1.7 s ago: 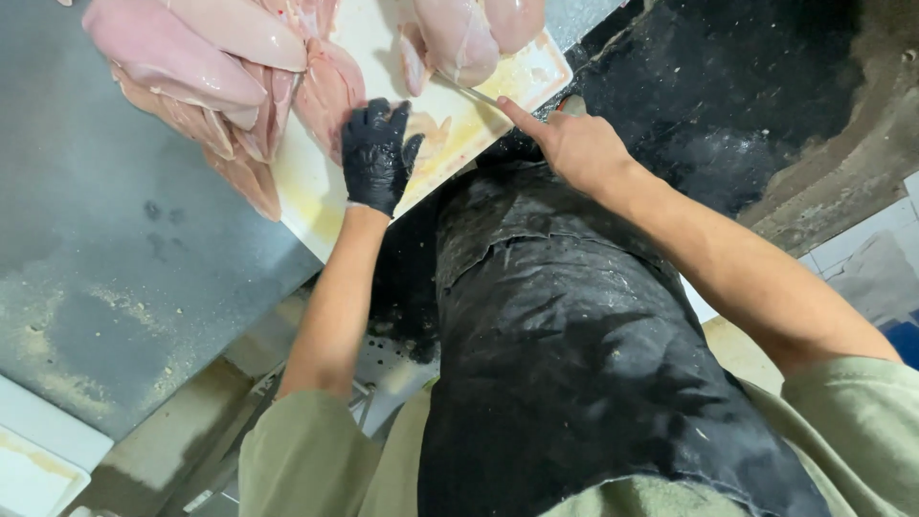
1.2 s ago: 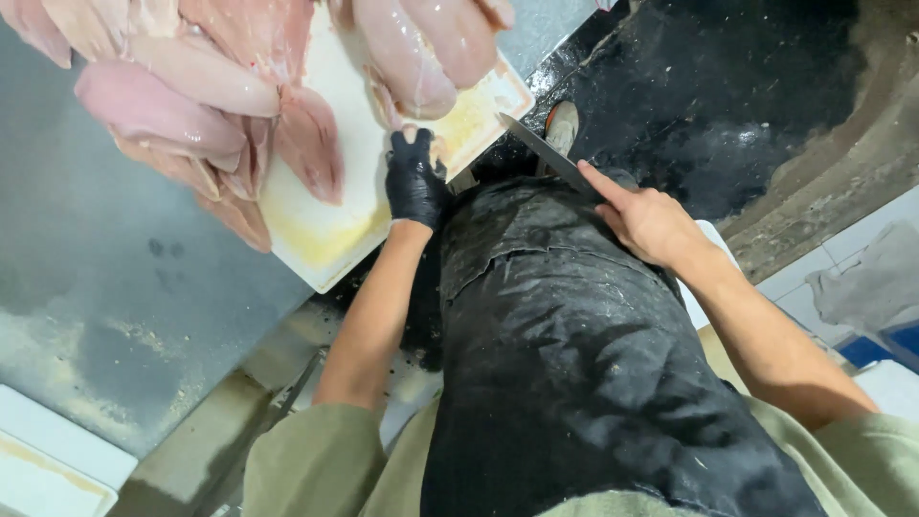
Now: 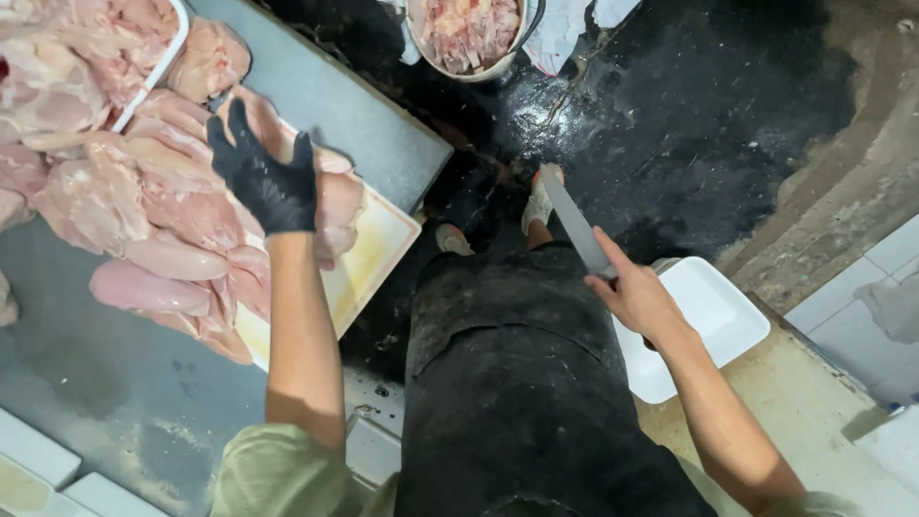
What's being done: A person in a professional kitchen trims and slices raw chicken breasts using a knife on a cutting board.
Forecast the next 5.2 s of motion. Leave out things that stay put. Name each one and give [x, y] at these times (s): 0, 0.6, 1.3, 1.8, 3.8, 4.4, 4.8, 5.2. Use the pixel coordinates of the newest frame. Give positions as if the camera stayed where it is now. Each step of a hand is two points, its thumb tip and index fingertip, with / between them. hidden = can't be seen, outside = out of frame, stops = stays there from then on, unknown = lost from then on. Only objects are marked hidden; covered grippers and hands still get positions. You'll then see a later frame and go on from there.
large knife with wooden handle: [593, 256] [449, 312] [408, 320] [376, 307] [355, 285] [308, 294] [374, 294] [401, 232]
bone-in chicken breast with wings: [309, 180] [301, 183] [328, 222] [324, 233] [333, 240] [298, 266] [292, 250] [293, 214]
left hand: [302, 136]/[237, 98] [323, 215]/[244, 159] [333, 246]/[284, 200] [330, 239]/[288, 206] [358, 235]/[350, 226] [327, 267]/[315, 252] [279, 244]/[276, 226] [288, 227]/[288, 216]
right hand: [589, 281]/[597, 227] [444, 333]/[449, 312] [418, 343]/[420, 336] [379, 320]/[382, 320] [353, 291]/[368, 301] [310, 303]/[321, 318] [367, 320]/[381, 304] [409, 257]/[407, 236]

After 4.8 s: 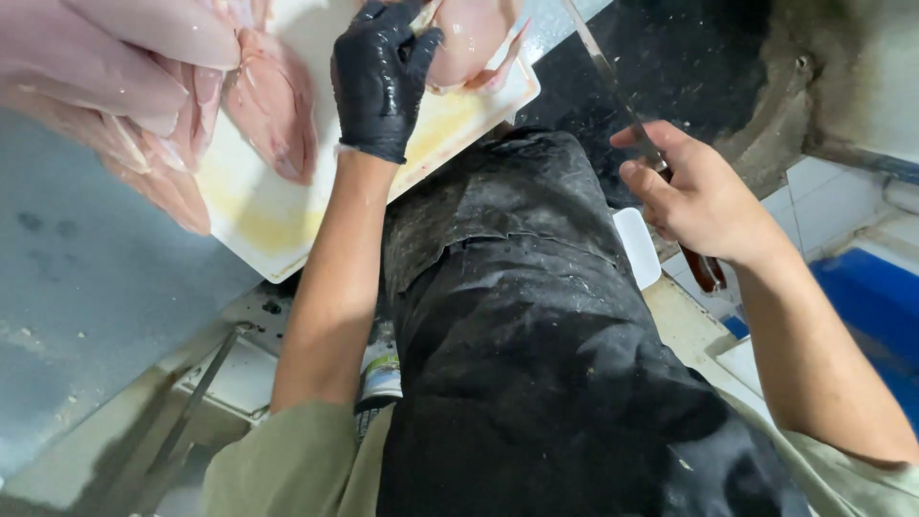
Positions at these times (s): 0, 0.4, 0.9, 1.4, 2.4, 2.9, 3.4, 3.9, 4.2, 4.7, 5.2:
large knife with wooden handle: [638, 129] [654, 60] outside outside hidden hidden outside [556, 87] [537, 117] [526, 131] [616, 187]
bone-in chicken breast with wings: [467, 40] outside outside outside [455, 64] [448, 56] [441, 47] [437, 35] [435, 25] [440, 24] [424, 31]
left hand: [419, 27]/outside [430, 6]/outside outside outside [421, 46]/[386, 50] unknown
right hand: [624, 162]/[612, 151] [669, 95]/[648, 70] outside/[587, 31] outside/[611, 4] unknown

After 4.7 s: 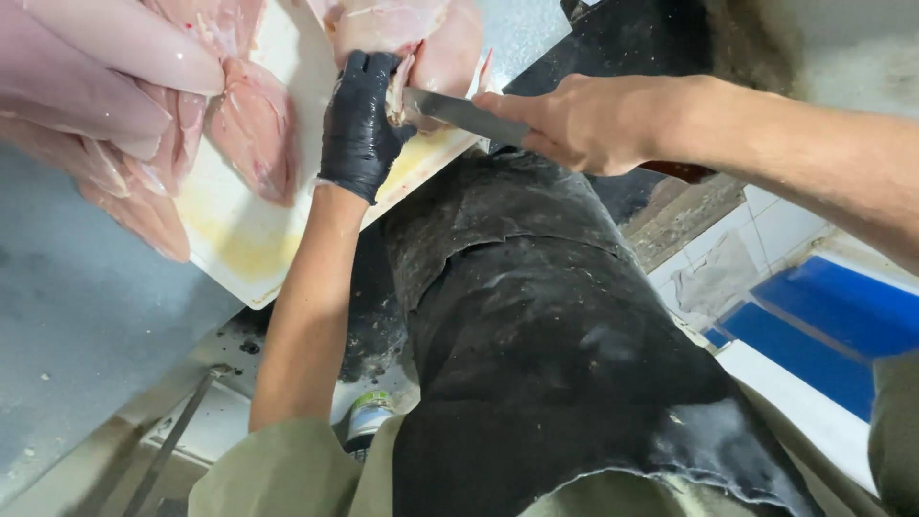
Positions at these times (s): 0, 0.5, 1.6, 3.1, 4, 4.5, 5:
large knife with wooden handle: [505, 128] [593, 172] [633, 171] [706, 174] outside [488, 105] [466, 110]
bone-in chicken breast with wings: [419, 40] [404, 47] [379, 35] [396, 47] [364, 46] [368, 30] [375, 39]
left hand: [416, 120]/[402, 61] [431, 115]/[382, 101] [360, 108]/[349, 128] outside [380, 91]/[307, 43] [416, 79]/[330, 79] [414, 81]/[337, 79]
right hand: [526, 145]/[478, 93] [624, 198]/[563, 138] [652, 188]/[603, 124] [716, 190]/[698, 136] outside [532, 145]/[558, 140] [500, 139]/[514, 133]

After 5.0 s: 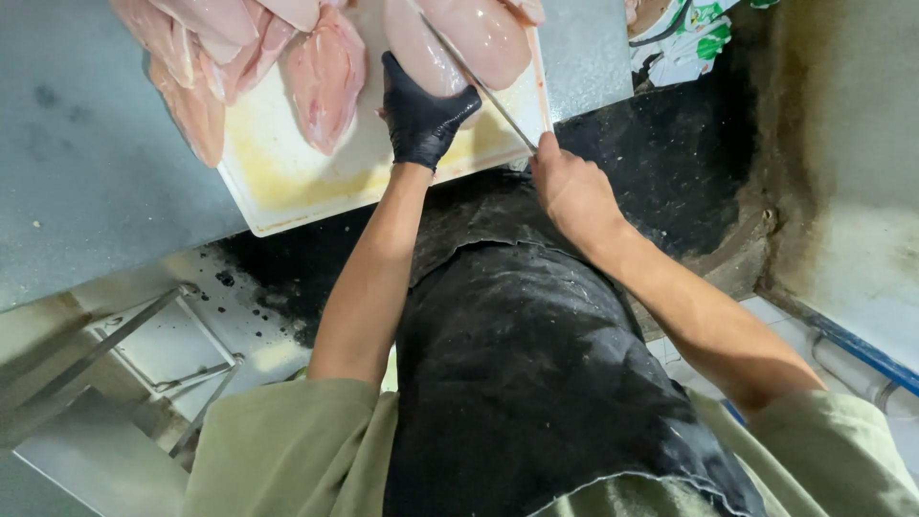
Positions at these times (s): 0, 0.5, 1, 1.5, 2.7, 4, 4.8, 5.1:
large knife with wooden handle: [514, 126] [501, 109] [495, 96] [497, 110] [494, 137] [508, 148] [539, 188] [556, 191]
bone-in chicken breast with wings: [459, 36] [467, 63] [466, 71] [475, 53] [492, 60] [483, 68] [477, 85] [483, 92]
boneless chicken breast fillet: hidden hidden hidden hidden [447, 61] [429, 83] [425, 105] [430, 110]
left hand: [479, 84]/[413, 56] [478, 88]/[414, 50] [463, 97]/[418, 58] [457, 113]/[420, 66] [475, 98]/[437, 39] [460, 106]/[428, 61] [450, 117]/[411, 50] [450, 120]/[409, 52]
right hand: [534, 163]/[548, 162] [515, 135]/[523, 124] [518, 131]/[521, 121] [505, 136]/[520, 139] [494, 146]/[492, 159] [528, 186]/[528, 176] [550, 216]/[532, 216] [557, 212]/[546, 228]

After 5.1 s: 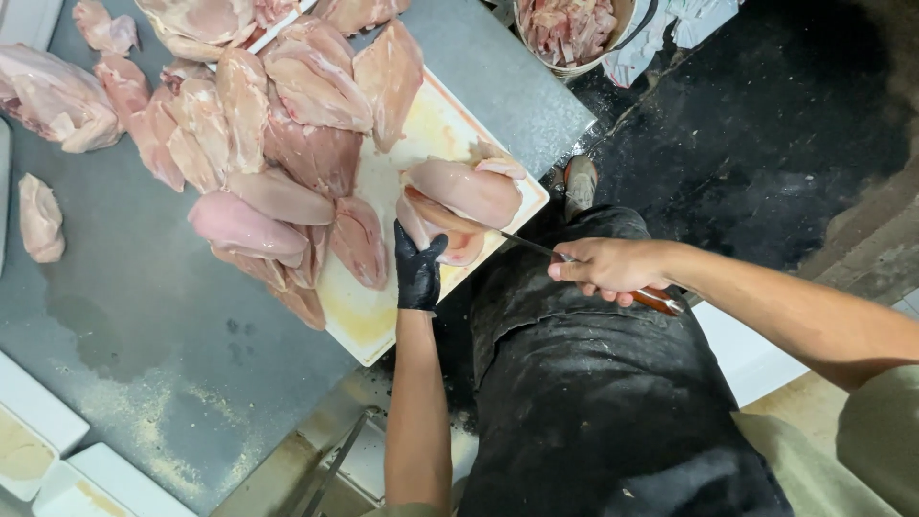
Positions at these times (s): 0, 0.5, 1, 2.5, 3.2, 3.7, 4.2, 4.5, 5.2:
large knife with wooden handle: [546, 251] [476, 236] [490, 203] [502, 240] [508, 232] [504, 225] [513, 236] [499, 232] [509, 238]
bone-in chicken breast with wings: [462, 198] [464, 202] [452, 198] [456, 194] [460, 190] [466, 176] stops
boneless chicken breast fillet: [434, 230] [433, 231] [436, 228] [432, 234] [439, 235] [453, 254] [444, 261] [436, 263] [436, 255]
left hand: [450, 230]/[402, 199] [448, 232]/[401, 202] [438, 231]/[393, 218] [436, 232]/[389, 230] [448, 235]/[401, 232] [457, 270]/[421, 258] [449, 279]/[406, 260] [439, 287]/[389, 261] [457, 251]/[422, 243]
right hand: [551, 270]/[555, 285] [472, 250]/[481, 260] [517, 245]/[514, 217] [538, 267]/[541, 262] [537, 249]/[533, 237] [527, 241]/[534, 230] [543, 240]/[555, 244] [527, 239]/[538, 241] [531, 248]/[538, 243]

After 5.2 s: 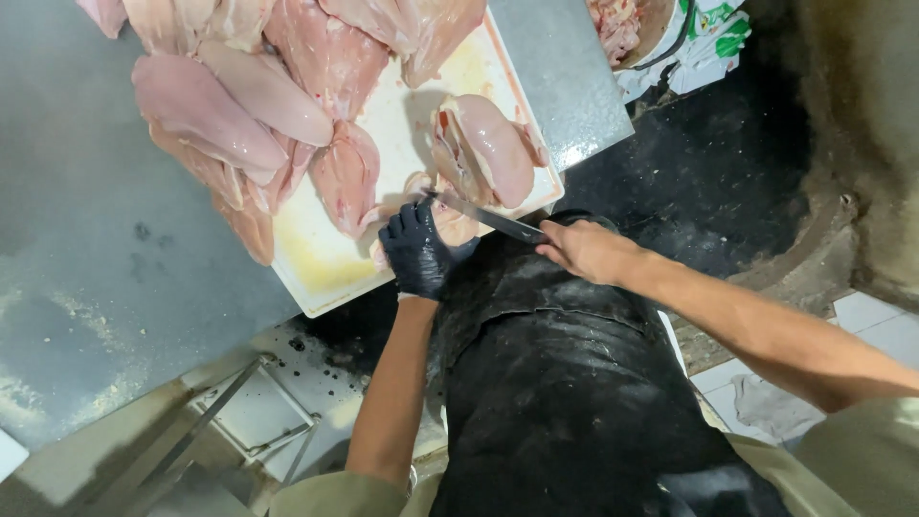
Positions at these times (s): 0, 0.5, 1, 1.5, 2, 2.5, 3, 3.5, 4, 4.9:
large knife with wooden handle: [520, 231] [494, 220] [527, 245] [558, 256] [586, 266] [580, 273] [528, 270] [522, 293] [471, 275] [490, 267]
bone-in chicken breast with wings: [482, 151] [482, 151] [482, 151] [482, 151] [482, 151] [476, 149] [484, 156] [465, 172] [448, 155] [458, 167]
boneless chicken breast fillet: [442, 227] [434, 239] [351, 271] [259, 115] [233, 83] stops
left hand: [462, 229]/[429, 209] [426, 218]/[428, 218] [362, 283]/[323, 249] [305, 152]/[225, 110] [384, 105]/[350, 25] [442, 158]/[419, 149] [455, 161]/[449, 138] [429, 217]/[418, 203] [407, 203]/[399, 195] [412, 208]/[404, 201]
right hand: [542, 248]/[544, 244] [525, 240]/[529, 225] [555, 264]/[559, 250] [575, 286]/[592, 291] [597, 300]/[601, 297] [580, 309]/[588, 268] [539, 309]/[547, 265] [536, 330]/[539, 287] [465, 303]/[482, 274] [503, 294]/[505, 266]

